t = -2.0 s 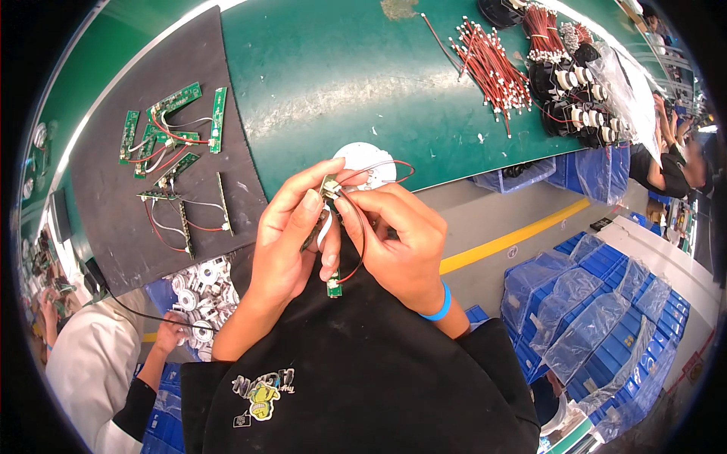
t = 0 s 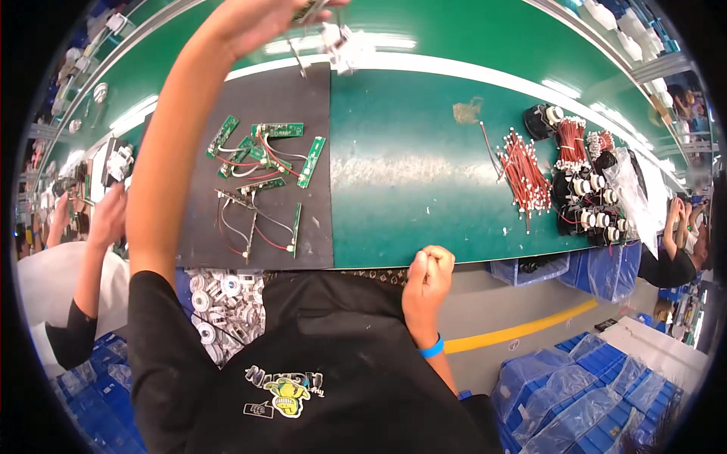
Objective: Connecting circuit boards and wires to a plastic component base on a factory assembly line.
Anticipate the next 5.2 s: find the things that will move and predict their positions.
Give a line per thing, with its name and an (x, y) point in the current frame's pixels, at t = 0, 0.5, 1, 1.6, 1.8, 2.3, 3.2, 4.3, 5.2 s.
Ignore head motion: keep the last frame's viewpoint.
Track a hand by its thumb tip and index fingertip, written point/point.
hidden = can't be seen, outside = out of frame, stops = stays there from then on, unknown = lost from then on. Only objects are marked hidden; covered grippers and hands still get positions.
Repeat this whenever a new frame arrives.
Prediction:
white round plastic base: (346, 48) (245, 37) (178, 44) stops
wired green circuit board pair: (307, 18) (195, 62) stops
white round plastic base: hidden hidden hidden (173, 362) (152, 363) (370, 198) (381, 175) stops
wired green circuit board pair: (293, 159) (293, 159) (289, 149) (391, 182) (386, 183) (441, 198) (317, 248) (320, 238) (327, 238)
left hand: outside (206, 200)/(201, 196) (218, 334)/(203, 324) (166, 361)/(172, 363) (145, 363)/(144, 347) (390, 231)/(371, 171) (307, 243)/(321, 214) (306, 218)/(334, 211) (317, 220)/(344, 214)
right hand: (420, 255)/(415, 266) (375, 224)/(363, 211) (295, 161)/(291, 127) (384, 202)/(391, 168) (380, 183)/(399, 161) (448, 206)/(454, 180) (396, 235)/(397, 214) (431, 222)/(445, 200) (450, 217)/(451, 196)

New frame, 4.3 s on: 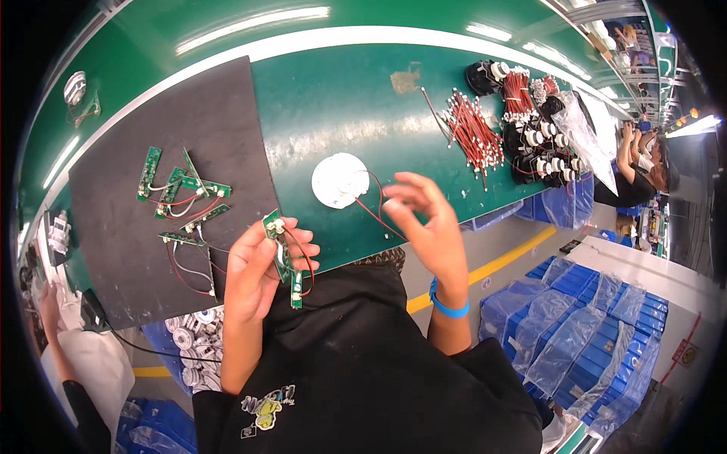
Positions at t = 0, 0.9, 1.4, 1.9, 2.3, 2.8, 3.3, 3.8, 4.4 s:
wired green circuit board pair: (285, 252) (293, 252) (315, 251) (323, 254) (324, 252) (323, 270) (328, 276) (298, 248) (314, 252)
left hand: (265, 238)/(291, 220) (278, 238)/(303, 221) (308, 236)/(328, 218) (320, 243)/(333, 224) (325, 251)/(333, 228) (321, 279)/(331, 253) (323, 282)/(335, 267) (287, 225)/(312, 212) (303, 229)/(331, 217)
right hand: (392, 204)/(402, 177) (420, 206)/(418, 184) (359, 235)/(348, 217) (352, 240)/(349, 228) (351, 241)/(347, 230) (343, 252)/(343, 225) (340, 274)/(339, 256) (353, 269)/(368, 239) (380, 226)/(368, 216)

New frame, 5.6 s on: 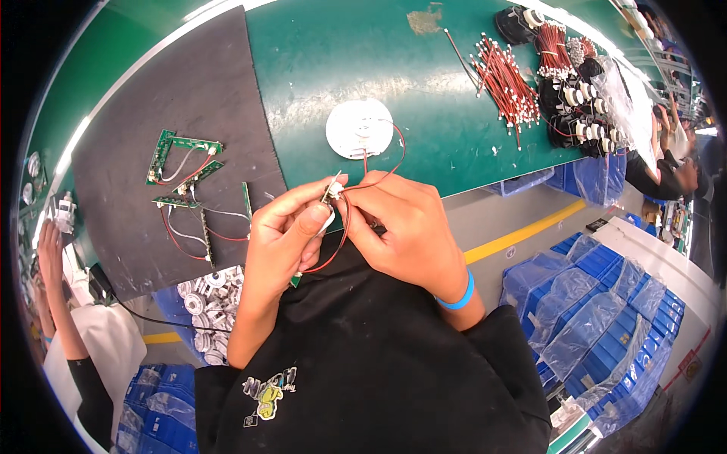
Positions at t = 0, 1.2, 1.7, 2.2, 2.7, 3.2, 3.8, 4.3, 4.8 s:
white round plastic base: (359, 128) (309, 64) (184, 30) (102, 30) stops
wired green circuit board pair: (327, 210) (232, 24) outside (100, 62) stops
white round plastic base: hidden hidden hidden hidden hidden (205, 356) (312, 263) (360, 139) (360, 139)
wired green circuit board pair: (223, 200) (223, 200) (223, 200) (223, 200) (288, 153) (288, 145) (402, 157) (412, 209) (313, 214)
left hand: (324, 207)/(337, 182) outside outside (175, 359)/(173, 351) (230, 282)/(222, 272) (200, 367)/(196, 364) (305, 285)/(335, 211) (362, 196)/(320, 122) (300, 244)/(307, 211)
right hand: (352, 205)/(348, 196) (394, 185)/(387, 190) (391, 180)/(387, 188) (294, 213)/(284, 188) (329, 186)/(317, 171) (297, 180)/(304, 158) (406, 161)/(408, 138) (438, 215)/(427, 188) (467, 92)/(472, 84)

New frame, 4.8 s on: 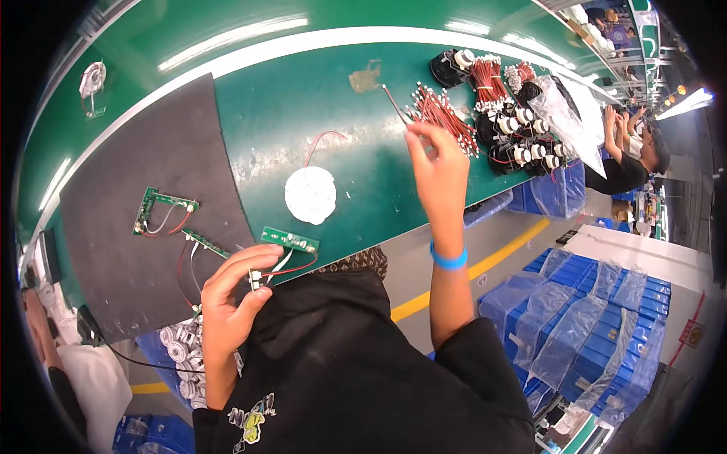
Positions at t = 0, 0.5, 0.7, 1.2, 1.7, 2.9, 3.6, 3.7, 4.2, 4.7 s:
wired green circuit board pair: (276, 259) (256, 267) (249, 267) (228, 212) (260, 213) (279, 216) (211, 215) (212, 220) (248, 253) (265, 269)
red wire with white connectors: (396, 108) (366, 161) (350, 189) hidden hidden hidden (341, 228) stops
left hand: (267, 285)/(271, 257) (222, 257)/(257, 250) (199, 247)/(246, 245) (198, 143)/(228, 152) (207, 163)/(261, 148) (226, 176)/(275, 164) (181, 164)/(220, 155) (180, 169)/(223, 164) (218, 217)/(257, 210) (237, 233)/(275, 227)
right hand: (403, 140)/(407, 132) (370, 102)/(377, 98) (354, 171)/(354, 166) (336, 191)/(336, 182) (325, 201)/(328, 194) (321, 201)/(328, 198) (337, 184)/(343, 171) (336, 176)/(339, 161) (386, 150)/(370, 137) (335, 197)/(327, 194)

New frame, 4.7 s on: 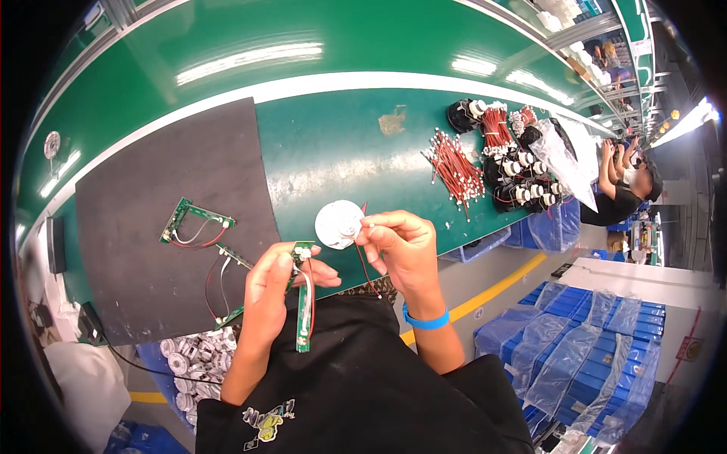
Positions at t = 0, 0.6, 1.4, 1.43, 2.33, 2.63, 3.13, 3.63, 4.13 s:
wired green circuit board pair: (304, 286) (341, 279) (314, 286) (314, 285) (291, 262) (291, 263) (314, 264) (319, 270) (318, 283)
red wire with white connectors: (366, 270) hidden hidden hidden (381, 245) (380, 248) (360, 244) stops
left hand: (280, 251)/(313, 250) (321, 253)/(335, 246) (314, 276)/(321, 270) (314, 276)/(321, 270) (269, 231)/(302, 221) (271, 239)/(303, 228) (300, 241)/(327, 232) (309, 250)/(334, 240) (322, 260)/(337, 243)
right hand: (372, 228)/(364, 224) (346, 253)/(349, 248) (334, 275)/(330, 260) (333, 276)/(329, 262) (392, 251)/(401, 240) (394, 248)/(413, 228) (355, 262)/(356, 255) (340, 258)/(340, 249) (341, 262)/(345, 254)

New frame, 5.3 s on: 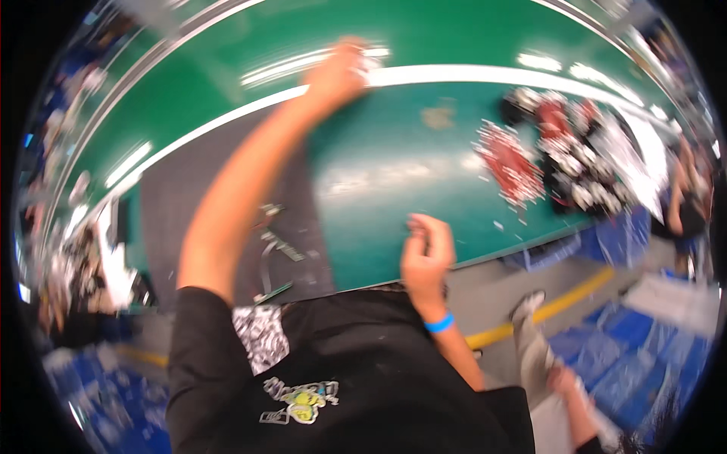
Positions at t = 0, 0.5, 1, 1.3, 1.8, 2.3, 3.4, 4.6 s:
white round plastic base: (363, 68) (275, 32) stops
white round plastic base: hidden hidden hidden hidden (216, 356) (162, 351) (377, 227) (377, 227)
wired green circuit board pair: (276, 265) (276, 265) (276, 265) (276, 265) (276, 265) (276, 265) (276, 265) (309, 245)
left hand: (369, 82)/(367, 56) (206, 116)/(206, 107) (269, 356)/(254, 352) (248, 340)/(228, 337) (218, 350)/(212, 362) (174, 367)/(155, 332) (269, 320)/(239, 296) (287, 231)/(289, 211)
right hand: (421, 233)/(419, 219) (414, 234)/(412, 236) (458, 174)/(457, 160) (510, 144)/(516, 128) (512, 143)/(516, 141) (548, 132)/(543, 122) (380, 157)/(374, 144) (403, 216)/(389, 216)

